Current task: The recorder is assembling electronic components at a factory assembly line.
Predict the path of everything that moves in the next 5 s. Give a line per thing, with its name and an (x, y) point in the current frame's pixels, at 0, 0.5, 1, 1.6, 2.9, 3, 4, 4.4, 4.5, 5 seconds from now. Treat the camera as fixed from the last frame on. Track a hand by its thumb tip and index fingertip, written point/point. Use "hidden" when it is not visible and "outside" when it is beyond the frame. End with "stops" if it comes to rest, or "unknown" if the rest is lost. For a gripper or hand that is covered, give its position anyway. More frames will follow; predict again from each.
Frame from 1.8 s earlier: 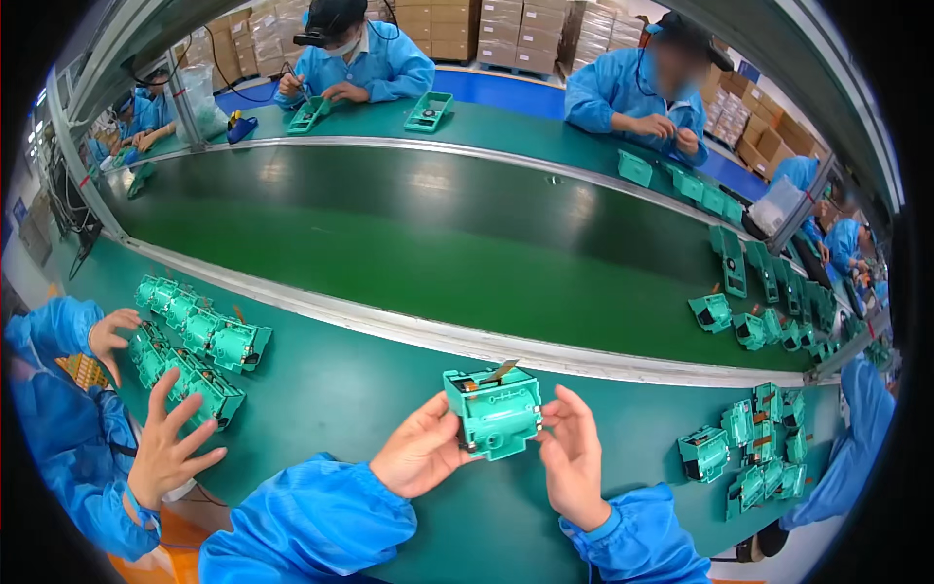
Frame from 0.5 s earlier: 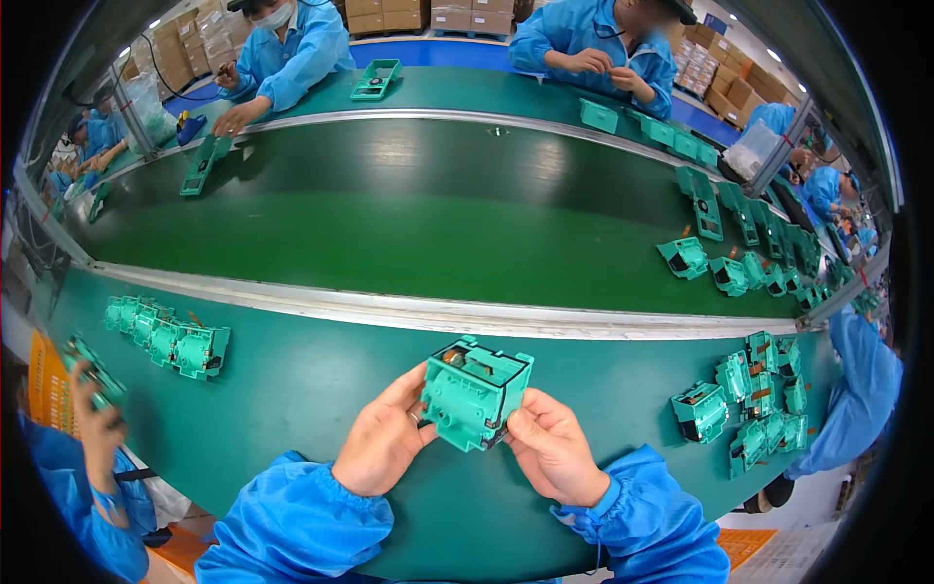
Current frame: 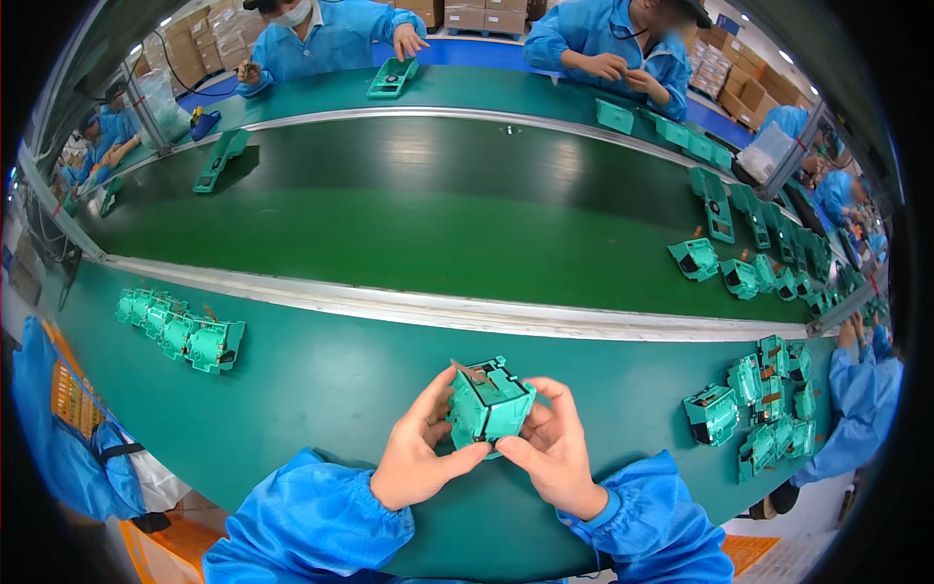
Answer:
green plastic printer housing: (489, 404) (492, 414) (493, 414) (471, 417) (256, 363) stops
green plastic printer housing: (695, 258) (695, 258) (695, 258) (695, 258) (652, 251) (638, 250) (508, 393) (511, 395) (515, 395) (526, 398)
left hand: (489, 448)/(451, 370) (498, 471)/(452, 378) (486, 461)/(459, 395) (404, 403)/(471, 387) (491, 431)/(491, 388) (499, 429)/(497, 384) (463, 411)/(476, 351) (471, 429)/(470, 349) stops
right hand: (504, 437)/(514, 384) (510, 449)/(516, 414) (553, 443)/(526, 386) (479, 480)/(536, 374) (630, 265)/(682, 238) (614, 268)/(669, 238) (546, 411)/(546, 353) (545, 418)/(532, 362) (549, 407)/(530, 364) (555, 398)/(529, 369)

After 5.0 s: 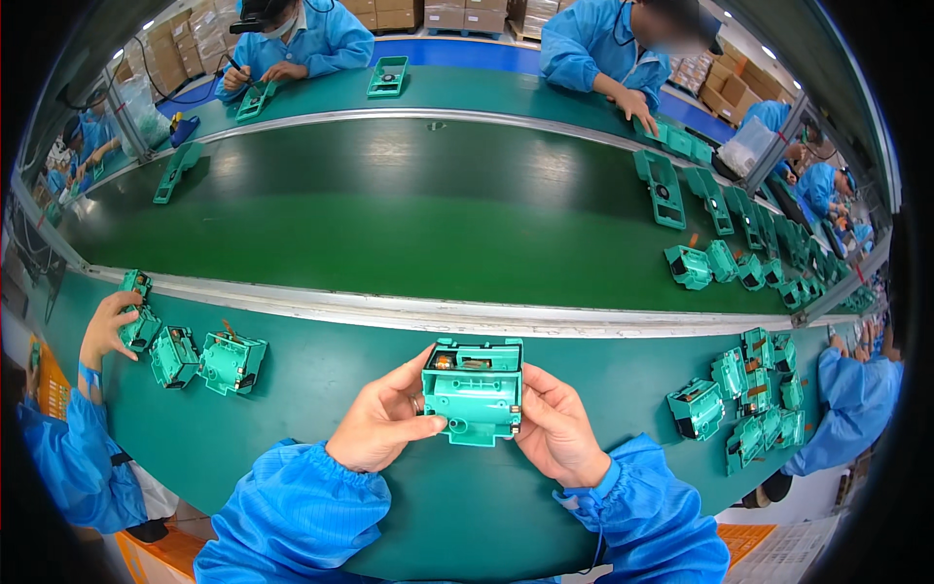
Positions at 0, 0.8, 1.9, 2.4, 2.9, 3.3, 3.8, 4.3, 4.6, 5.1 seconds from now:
green plastic printer housing: (473, 390) (482, 401) (469, 418) (461, 417) (468, 417) (472, 414) (491, 387) (482, 403) (432, 376) (296, 384)
left hand: (445, 425)/(443, 347) (444, 437)/(439, 356) (433, 406)/(445, 372) (423, 398)/(448, 380) (430, 397)/(449, 379) (432, 398)/(448, 380) (434, 394)/(437, 351) (467, 424)/(457, 364) (370, 372)/(455, 361) (324, 407)/(297, 359)
right hand: (523, 391)/(497, 362) (545, 405)/(505, 372) (510, 421)/(501, 398) (507, 420)/(496, 398) (512, 411)/(497, 390) (516, 401)/(493, 387) (526, 392)/(519, 348) (512, 415)/(521, 356) (531, 392)/(529, 366) (524, 387)/(519, 377)

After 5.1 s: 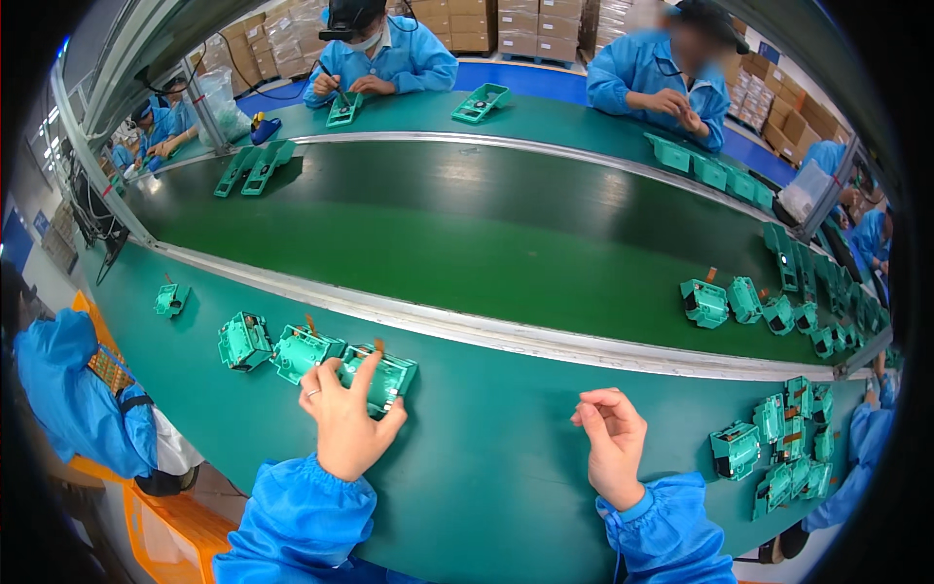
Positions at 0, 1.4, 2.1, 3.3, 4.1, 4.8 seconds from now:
green plastic printer housing: (378, 380) (332, 353) (332, 353) hidden hidden hidden
green plastic printer housing: (703, 302) (569, 400) (572, 402) (554, 403) (543, 427) (399, 357)
left hand: (394, 406)/(378, 358) (522, 404)/(544, 377) (527, 431)/(534, 367) (541, 450)/(509, 363) (481, 405)/(550, 391) (395, 384)/(372, 328)
right hand: (586, 408)/(584, 398) (597, 417)/(607, 369) (593, 425)/(590, 374) (568, 446)/(564, 421) (548, 479)/(592, 402) (594, 404)/(619, 358)

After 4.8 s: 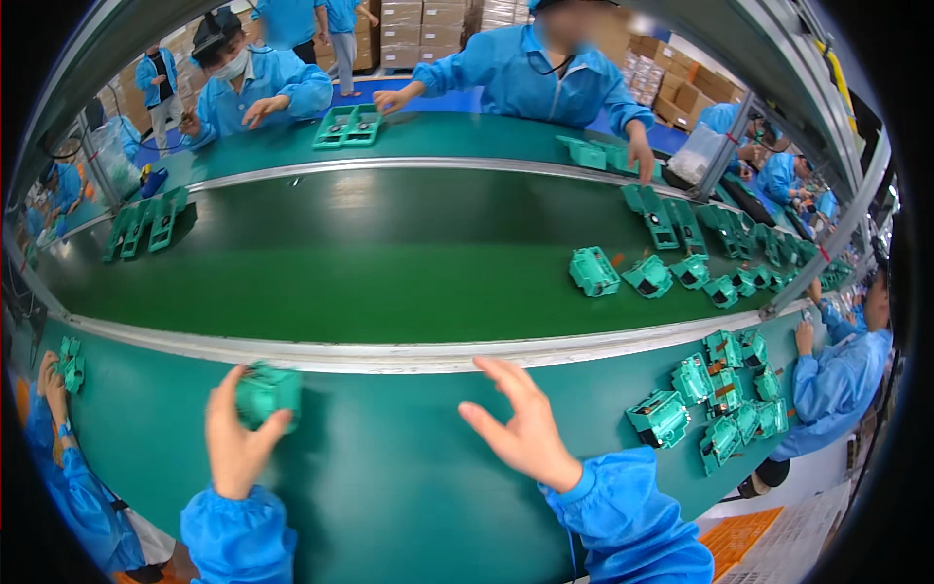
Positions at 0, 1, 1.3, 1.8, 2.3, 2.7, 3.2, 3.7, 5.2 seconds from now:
green plastic printer housing: (269, 396) (188, 403) stops
green plastic printer housing: (594, 270) (430, 384) (441, 413) (446, 413) (450, 426) (444, 422) (455, 424) (447, 417) (227, 400)
left hand: (277, 422)/(246, 371) (389, 394)/(407, 373) (406, 431)/(417, 388) (410, 434)/(419, 390) (421, 455)/(437, 413) (414, 450)/(431, 410) (424, 461)/(417, 401) (426, 455)/(413, 380) (243, 408)/(208, 369)
right hand: (468, 408)/(485, 357) (466, 413)/(471, 354) (484, 447)/(492, 358) (490, 423)/(481, 370) (488, 436)/(470, 399) (490, 431)/(466, 398) (507, 417)/(478, 381) (487, 433)/(469, 404) (543, 289)/(583, 252)

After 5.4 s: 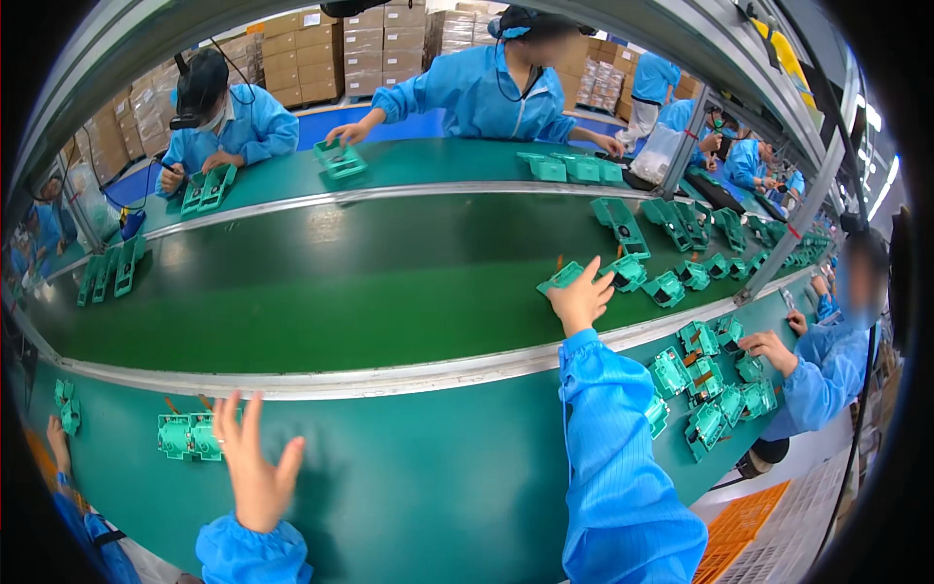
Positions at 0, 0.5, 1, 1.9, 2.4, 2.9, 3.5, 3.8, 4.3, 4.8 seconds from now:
green plastic printer housing: (566, 285) (425, 358) (405, 431) (408, 428) (411, 421) (407, 428) (399, 437) (383, 422) (371, 430) (254, 428)
left hand: (293, 446)/(258, 397) (412, 441)/(411, 407) (369, 435)/(397, 410) (397, 471)/(396, 404) (393, 450)/(398, 407) (418, 475)/(390, 398) (416, 467)/(353, 413) (336, 432)/(402, 414) (350, 450)/(358, 408) (255, 444)/(227, 410)
right hand: (553, 292)/(600, 260) (429, 392)/(482, 331) (460, 428)/(435, 403) (460, 438)/(444, 400) (450, 442)/(445, 409) (445, 456)/(439, 421) (444, 461)/(440, 437) (426, 480)/(451, 401) (422, 471)/(438, 405) (437, 470)/(436, 431)

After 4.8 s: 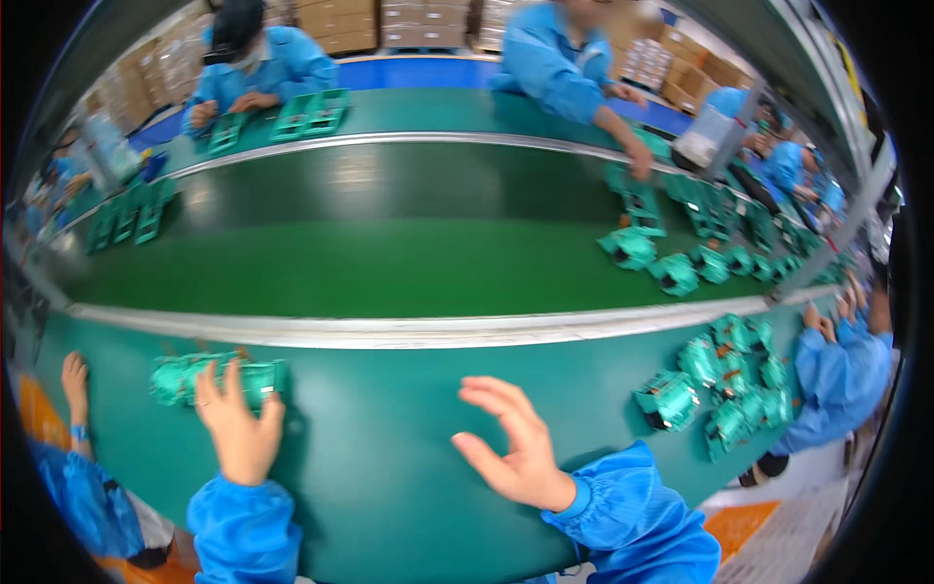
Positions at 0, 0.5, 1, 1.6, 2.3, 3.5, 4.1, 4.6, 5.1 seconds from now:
green plastic printer housing: (260, 383) (212, 381) stops
green plastic printer housing: (667, 400) (669, 398) (446, 383) (459, 390) (448, 393) (428, 418) (292, 384) (245, 381) (245, 381)
green plastic printer housing: (628, 248) (628, 248) (628, 248) (628, 248) (628, 248) (628, 248) (628, 248) (628, 248) (454, 330)
left hand: (261, 401)/(232, 362) (299, 414)/(272, 364) (420, 407)/(433, 375) (420, 420)/(434, 372) (419, 414)/(432, 374) (362, 402)/(443, 391) (310, 399)/(271, 359) (287, 391)/(221, 334) (439, 396)/(442, 360)
right hand: (462, 442)/(466, 399) (651, 423)/(699, 371) (462, 433)/(500, 349) (509, 388)/(481, 363) (491, 414)/(473, 376) (445, 469)/(479, 380) (458, 437)/(473, 383) (568, 257)/(615, 217) (460, 365)/(510, 293)

